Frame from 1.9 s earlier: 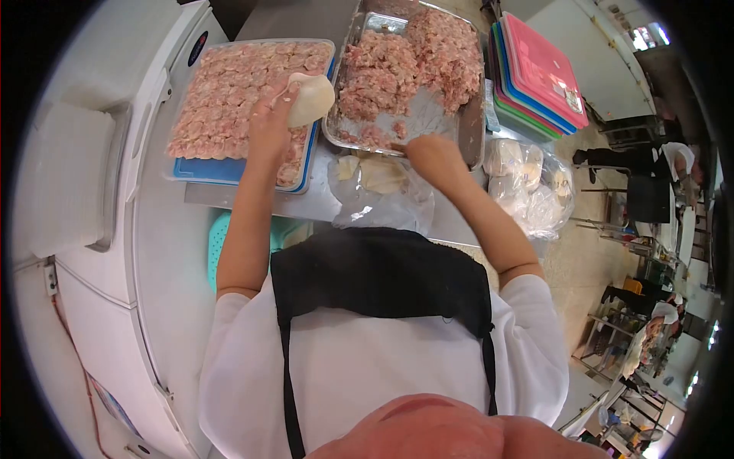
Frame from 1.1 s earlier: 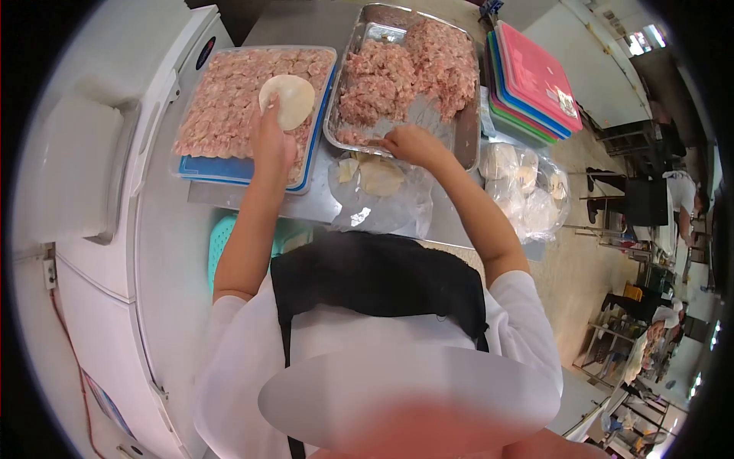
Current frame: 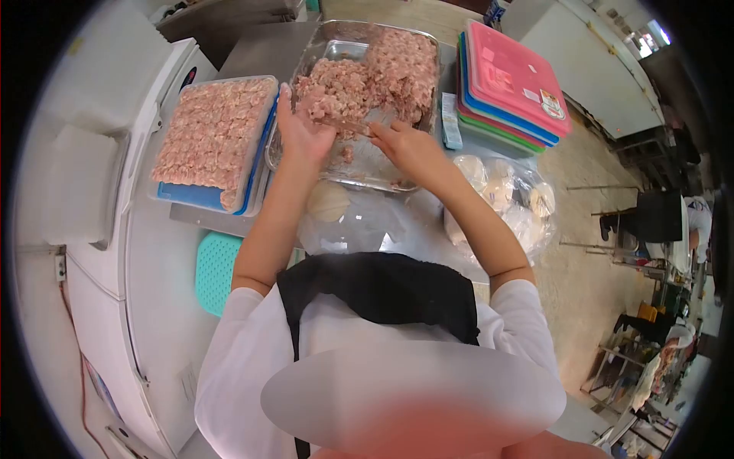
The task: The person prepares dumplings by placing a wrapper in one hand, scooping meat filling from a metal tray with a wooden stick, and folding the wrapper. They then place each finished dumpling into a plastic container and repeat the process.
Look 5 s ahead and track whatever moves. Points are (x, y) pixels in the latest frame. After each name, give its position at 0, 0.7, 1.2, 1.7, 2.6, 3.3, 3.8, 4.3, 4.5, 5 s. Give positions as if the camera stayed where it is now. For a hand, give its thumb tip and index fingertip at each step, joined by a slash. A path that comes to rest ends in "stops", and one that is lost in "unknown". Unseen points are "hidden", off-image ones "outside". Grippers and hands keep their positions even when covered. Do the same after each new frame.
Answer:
wooden stick: (351, 127) (355, 128) (385, 112) (353, 121) (351, 152) (369, 113) (380, 122) (391, 58) (381, 137) (340, 136)
round dumpling wrapper: (318, 111) (320, 125) (308, 113) (310, 117) (335, 138) (322, 111) (320, 115) (313, 120) (312, 130) (230, 175)
left hand: (285, 90)/(320, 88) (330, 134)/(330, 119) (325, 125)/(318, 106) (326, 137)/(328, 114) (342, 152)/(355, 130) (339, 133)/(344, 95) (333, 129)/(330, 107) (328, 141)/(318, 88) (323, 158)/(332, 115) (244, 196)/(243, 136)
right hand: (376, 144)/(376, 133) (380, 135)/(373, 123) (402, 121)/(402, 118) (381, 143)/(383, 124) (379, 171)/(375, 163) (397, 127)/(392, 115) (395, 134)/(395, 125) (407, 103)/(410, 82) (397, 148)/(396, 139) (349, 157)/(358, 149)

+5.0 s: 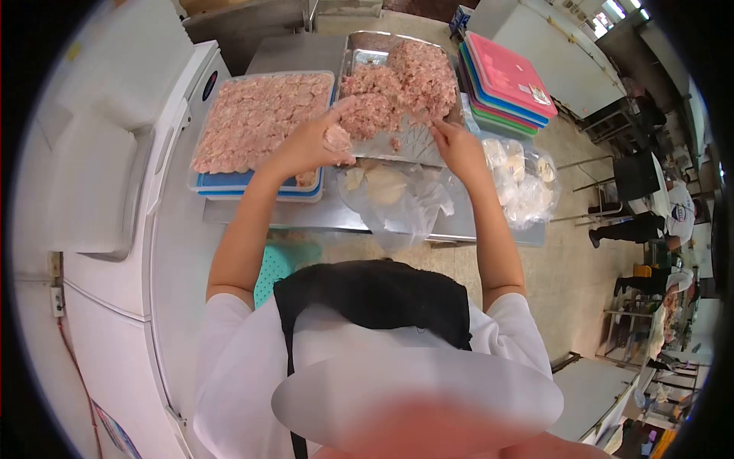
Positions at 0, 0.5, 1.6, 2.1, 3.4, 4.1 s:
wooden stick: (424, 115) (305, 172) (413, 200) (406, 143) (385, 148) (394, 144)
round dumpling wrapper: (337, 139) (282, 165) (277, 168) (288, 174) hidden hidden
round dumpling wrapper: hidden hidden (386, 185) (386, 185) (379, 173) (372, 179)
left hand: (351, 158)/(356, 103) (296, 184)/(291, 163) (276, 179)/(281, 142) (278, 180)/(282, 145) (374, 170)/(372, 171) (377, 183)/(368, 175)
right hand: (435, 129)/(437, 125) (341, 190)/(341, 171) (420, 224)/(417, 216) (414, 157)/(414, 149) (394, 148)/(400, 150) (406, 143)/(417, 146)

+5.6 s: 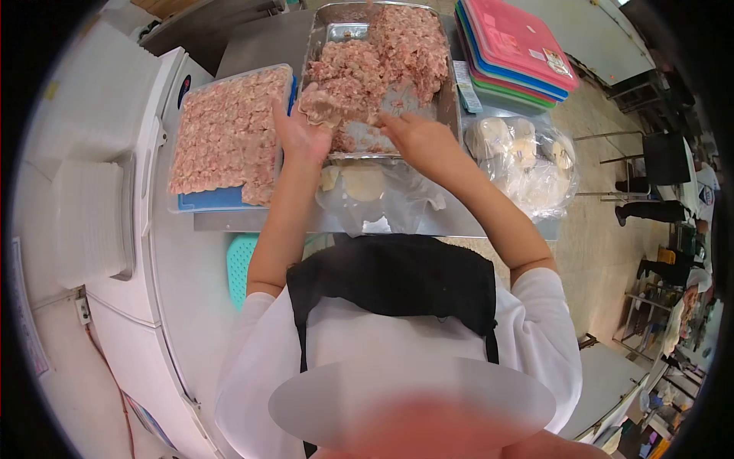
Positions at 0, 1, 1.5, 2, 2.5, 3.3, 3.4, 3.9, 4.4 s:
wooden stick: (356, 116) (384, 113) (401, 107) (370, 113) (256, 184) (352, 170) (353, 165) (406, 101) (412, 105)
round dumpling wrapper: (319, 107) (349, 115) (326, 90) (323, 118) (225, 180) (231, 186) (232, 186) hidden hidden
left hand: (269, 98)/(313, 88) (365, 126)/(367, 105) (350, 107)/(332, 80) (341, 135)/(332, 106) (249, 197)/(236, 163) (232, 197)/(220, 161) (233, 197)/(224, 162) (225, 189)/(217, 173) (375, 196)/(375, 181)
right hand: (389, 135)/(389, 125) (414, 121)/(401, 113) (423, 110)/(423, 110) (410, 129)/(403, 112) (295, 202)/(294, 180) (370, 205)/(373, 190) (369, 191)/(369, 179) (411, 107)/(424, 107) (424, 107)/(430, 109)

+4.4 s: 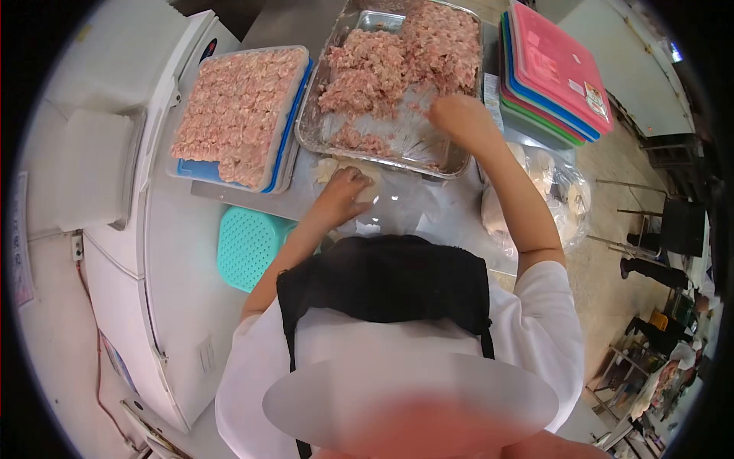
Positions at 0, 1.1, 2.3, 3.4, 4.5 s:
wooden stick: (424, 112) (379, 145) (368, 137) (361, 113) (407, 114)
round dumpling wrapper: (362, 181) (337, 168) (278, 139) (332, 106) (341, 93)
left hand: (367, 199)/(369, 184) (323, 159)/(332, 154) (265, 146)/(282, 106) (292, 96)/(329, 85) (360, 106)/(342, 53)
right hand: (436, 117)/(443, 120) (396, 145)/(407, 149) (382, 144)/(388, 146) (369, 132)/(366, 118) (435, 123)/(427, 120)

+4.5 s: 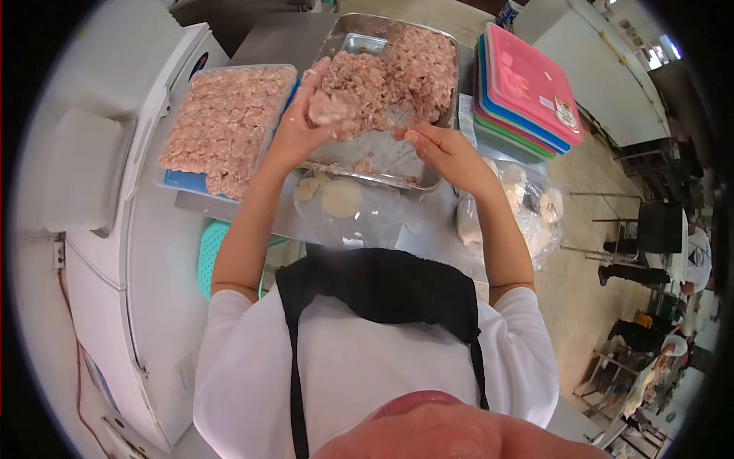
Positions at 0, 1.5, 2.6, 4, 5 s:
wooden stick: (388, 130) (367, 119) (187, 189) (381, 107) (398, 48)
round dumpling wrapper: (328, 110) (301, 119) (160, 185) hidden hidden
left hand: (346, 122)/(331, 73) (322, 140)/(321, 110) (171, 209)/(173, 174) (238, 149)/(227, 122) (317, 120)/(308, 98)
right hand: (413, 138)/(405, 136) (401, 146)/(397, 131) (210, 216)/(217, 190) (400, 118)/(405, 120) (410, 53)/(417, 54)

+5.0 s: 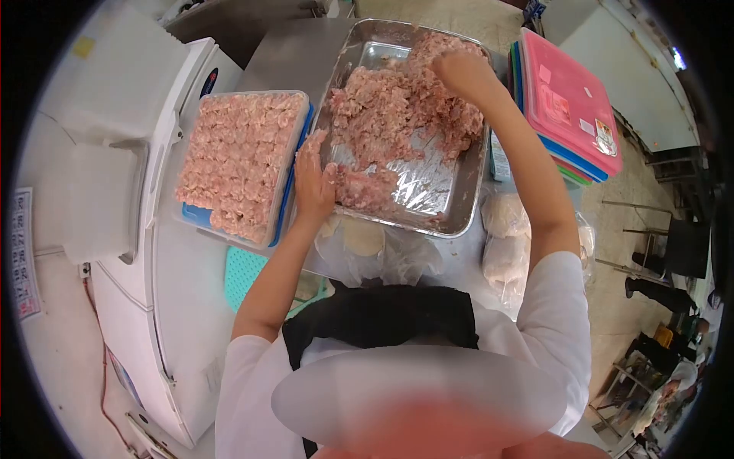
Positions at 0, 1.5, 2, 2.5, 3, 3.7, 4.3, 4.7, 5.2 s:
wooden stick: (422, 65) (392, 156) (441, 100) (387, 92) (397, 155) (394, 158) (404, 179) (434, 216) (434, 173)
right hand: (436, 72)/(444, 72) (403, 163)/(416, 163) (447, 104)/(464, 101) (393, 94)/(397, 90) (427, 156)/(430, 154) (421, 165)/(437, 165) (434, 199)/(451, 204) (448, 224)/(464, 226) (470, 175)/(479, 178)

